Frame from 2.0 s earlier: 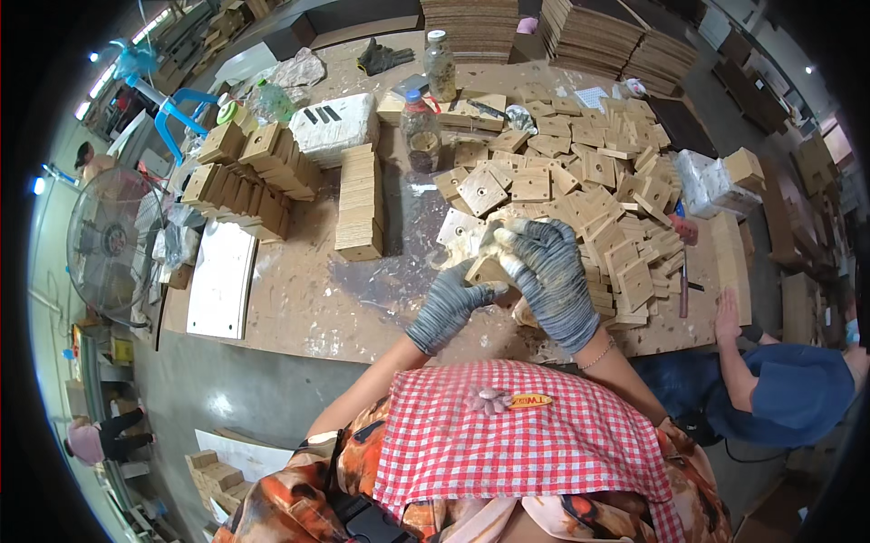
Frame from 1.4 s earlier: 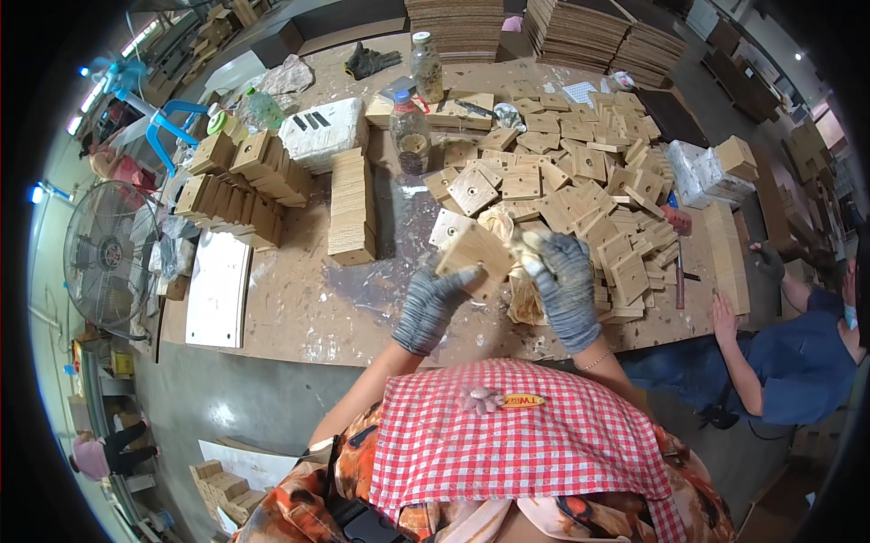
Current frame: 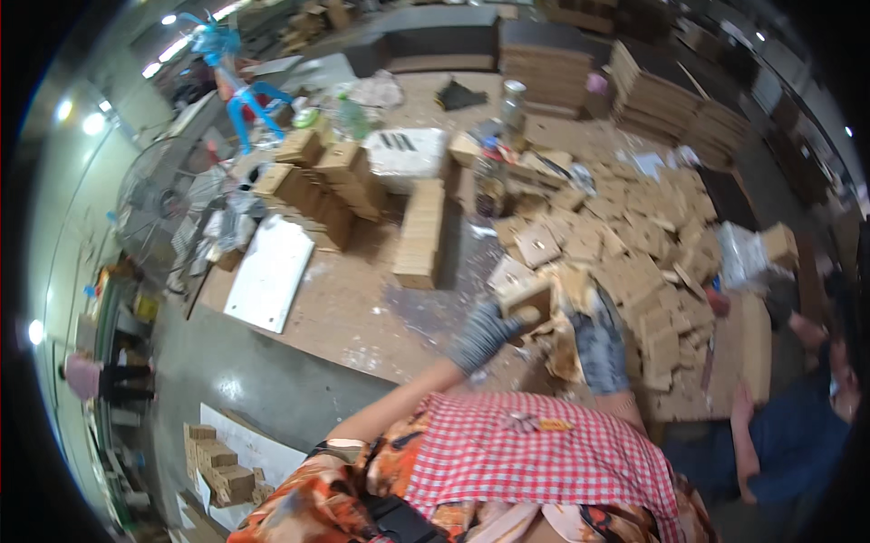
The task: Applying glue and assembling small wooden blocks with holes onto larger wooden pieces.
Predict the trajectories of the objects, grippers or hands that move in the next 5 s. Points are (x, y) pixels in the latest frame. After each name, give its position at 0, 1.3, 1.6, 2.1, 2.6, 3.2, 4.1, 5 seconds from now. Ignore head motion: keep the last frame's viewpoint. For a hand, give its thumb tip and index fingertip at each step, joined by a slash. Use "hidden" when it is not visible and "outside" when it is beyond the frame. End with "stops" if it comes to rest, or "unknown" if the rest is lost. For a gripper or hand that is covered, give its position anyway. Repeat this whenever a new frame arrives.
square wooden block with holes: (529, 305) (505, 311) (507, 304) (478, 287) (501, 283) (495, 293) (448, 291) (483, 301)
small yellow glue-stained rag: (574, 289) (543, 286) (540, 287) (523, 310) (517, 312) (589, 275) (488, 302) (527, 299)
left hand: (535, 322)/(524, 301) (514, 315)/(506, 307) (499, 290)/(497, 289) (469, 273)/(469, 272) (474, 278)/(483, 272) (475, 298)/(481, 291) (446, 297)/(452, 284) (473, 296)/(489, 292)
right hand: (594, 299)/(583, 284) (552, 298)/(553, 277) (546, 311)/(548, 287) (531, 327)/(531, 304) (525, 341)/(522, 320) (595, 284)/(590, 259) (486, 328)/(488, 300) (534, 326)/(538, 303)

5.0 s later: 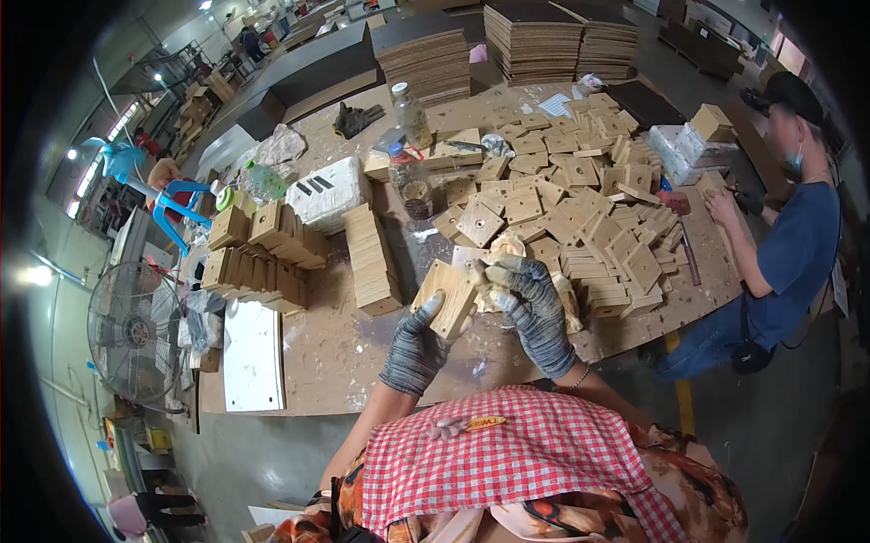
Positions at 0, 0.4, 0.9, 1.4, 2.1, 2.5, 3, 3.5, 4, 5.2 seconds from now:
square wooden block with holes: (446, 297) (485, 290) (497, 298) (472, 264) (515, 241) (532, 224) (527, 250) (338, 254) (264, 216) (263, 217)
small yellow glue-stained rag: (484, 277) (521, 270) (508, 246) (495, 226) (578, 212) (574, 204) (547, 213) (545, 225) (539, 230) (440, 283)
left hand: (433, 296)/(449, 286) (474, 289)/(482, 277) (504, 306)/(472, 281) (479, 283)/(466, 254) (478, 241)/(497, 236) (525, 237)/(525, 232) (527, 261)/(495, 239) (334, 273)/(321, 267) (259, 240)/(258, 218) (445, 292)/(443, 287)
right hand: (502, 299)/(497, 276) (548, 292)/(545, 270) (526, 260)/(513, 240) (507, 240)/(499, 220) (601, 225)/(584, 209) (600, 213)/(571, 199) (570, 216)/(538, 216) (570, 221)/(540, 222) (560, 227)/(530, 219) (391, 172)/(401, 158)

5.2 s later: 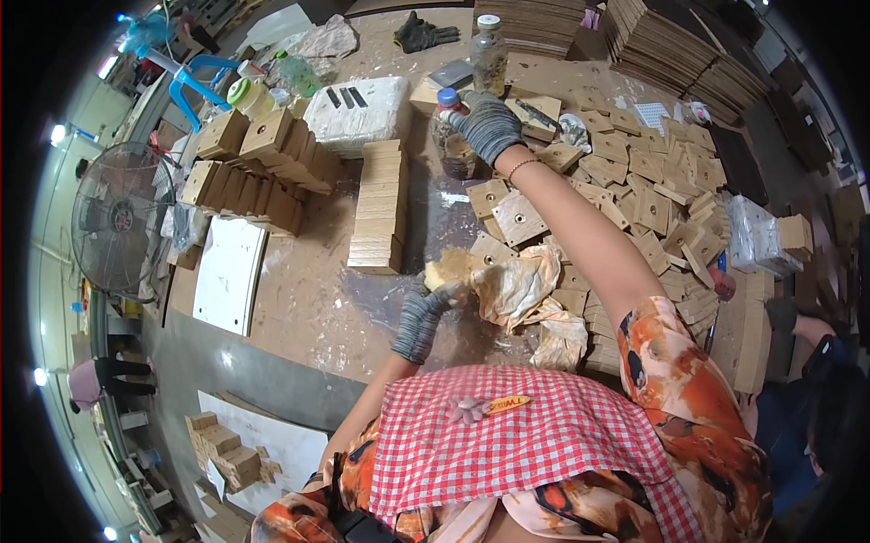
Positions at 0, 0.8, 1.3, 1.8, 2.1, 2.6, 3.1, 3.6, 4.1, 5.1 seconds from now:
small yellow glue-stained rag: (450, 270) (332, 212) (405, 172) (418, 179) (423, 190) (426, 186) (426, 187) (421, 177) (423, 180) (426, 184)
clear plastic bottle with blue cap and red handle: (454, 136) (431, 242) (428, 273) stops
small flat glue spatula: hidden hidden hidden hidden hidden hidden hidden (493, 127) (492, 135) (490, 150)
left hand: (451, 287)/(452, 273) (335, 240)/(331, 216) (424, 194)/(389, 148) (434, 187)/(402, 151) (438, 201)/(410, 165) (440, 199)/(410, 162) (442, 197)/(414, 162) (440, 189)/(406, 147) (441, 192)/(405, 151) (438, 206)/(401, 154)
right hand: (440, 117)/(459, 102) (428, 234)/(438, 207) (488, 199)/(480, 193) (483, 148)/(486, 135) (456, 167)/(476, 137) (515, 153)/(520, 150) (523, 152)/(526, 149) (489, 130)/(486, 126) (470, 145)/(468, 140) (503, 147)/(500, 151)

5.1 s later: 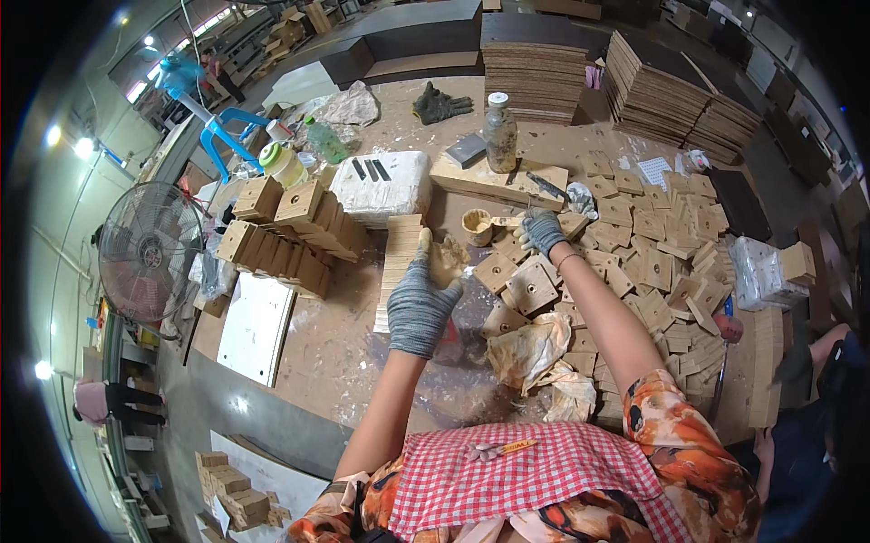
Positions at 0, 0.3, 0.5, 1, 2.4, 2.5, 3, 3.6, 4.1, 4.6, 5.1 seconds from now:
small yellow glue-stained rag: (446, 261) (442, 261) (440, 265) (441, 263) (445, 272) (455, 276) stops
small flat glue spatula: (504, 221) (504, 222) (475, 248) (464, 262) (491, 284) (489, 283) (489, 270) (488, 278) (508, 232) hidden hidden
left hand: (457, 281)/(424, 232) (450, 282)/(427, 240) (455, 283)/(429, 246) (453, 279)/(430, 249) (452, 290)/(438, 257) (461, 296)/(447, 260) (465, 297)/(448, 259) (464, 293)/(449, 260) (462, 289)/(438, 253) stops
right hand: (516, 218)/(514, 222) (524, 224)/(516, 226) (504, 248)/(494, 244) (488, 280)/(484, 267) (514, 303)/(509, 286) (513, 290)/(510, 290) (511, 270)/(507, 270) (502, 277)/(503, 277) (517, 246)/(514, 243) (480, 220)/(486, 218) (490, 232)/(490, 230)

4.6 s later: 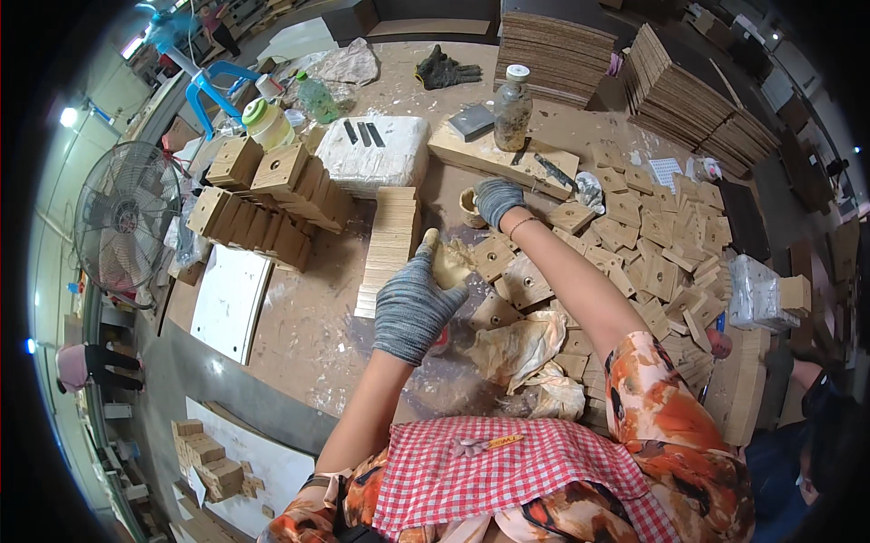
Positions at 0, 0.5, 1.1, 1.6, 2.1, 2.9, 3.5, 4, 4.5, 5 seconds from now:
small yellow glue-stained rag: (450, 263) (450, 264) (447, 257) (452, 274) (461, 281) (455, 266) (456, 271) (455, 268) (451, 262) (440, 243)
small flat glue spatula: hidden hidden (503, 213) (494, 285) (501, 279) (494, 288) (502, 268) (500, 289) (546, 165) hidden
left hand: (460, 288)/(431, 235) (460, 286)/(431, 235) (456, 283)/(435, 241) (464, 295)/(440, 253) (465, 305)/(450, 262) (464, 291)/(451, 245) (464, 297)/(451, 251) (465, 291)/(450, 249) (466, 284)/(439, 238) (451, 265)/(426, 220)
right hand: (478, 198)/(485, 197) (488, 214)/(489, 211) (534, 222)/(523, 222) (514, 306)/(514, 290) (514, 308)/(512, 290) (511, 313)/(510, 294) (534, 274)/(524, 270) (515, 315)/(514, 295) (543, 179)/(545, 172) (498, 257)/(492, 232)

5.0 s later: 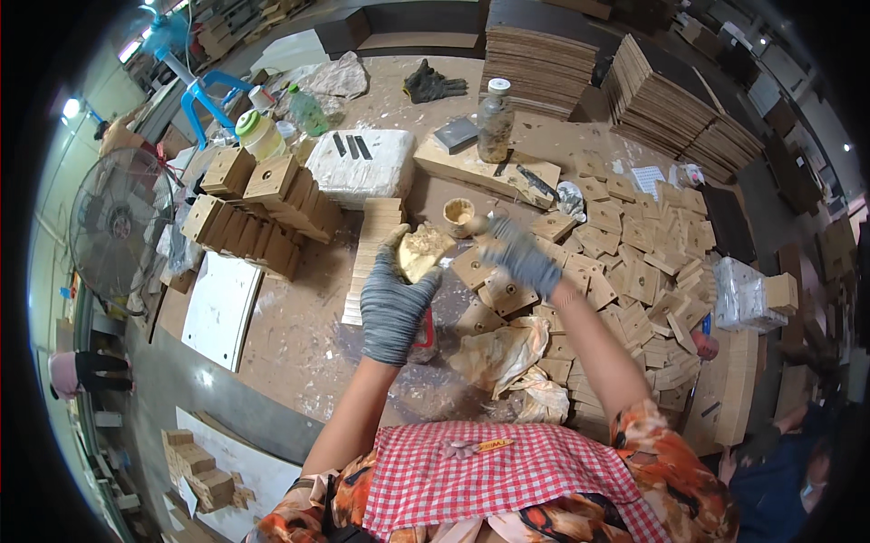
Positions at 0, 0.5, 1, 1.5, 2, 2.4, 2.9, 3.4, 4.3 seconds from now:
small yellow glue-stained rag: (423, 251) (324, 286) (351, 331) (367, 324) (404, 325) (443, 329) (494, 360) (513, 363) (577, 347)
clear plastic bottle with blue cap and red handle: (423, 338) (435, 325) (487, 171) (458, 197) stops
square wooden block with holes: hidden hidden (363, 331) (363, 331) (363, 331) (363, 331) (369, 331) (367, 330) (503, 370)
left hand: (434, 272)/(410, 229) (348, 308)/(307, 271) (359, 344)/(331, 316) (376, 338)/(352, 310) (413, 339)/(394, 309) (457, 350)/(423, 308) (371, 328)/(358, 300) (357, 338)/(355, 320) (506, 383)/(513, 351)
right hand: (481, 265)/(475, 241) (467, 301)/(446, 287) (474, 168)/(501, 139) (443, 199)/(469, 166) (462, 220)/(492, 182) (464, 336)/(446, 324) (530, 353)/(494, 343) (543, 376)/(510, 363) (615, 356)/(558, 333)

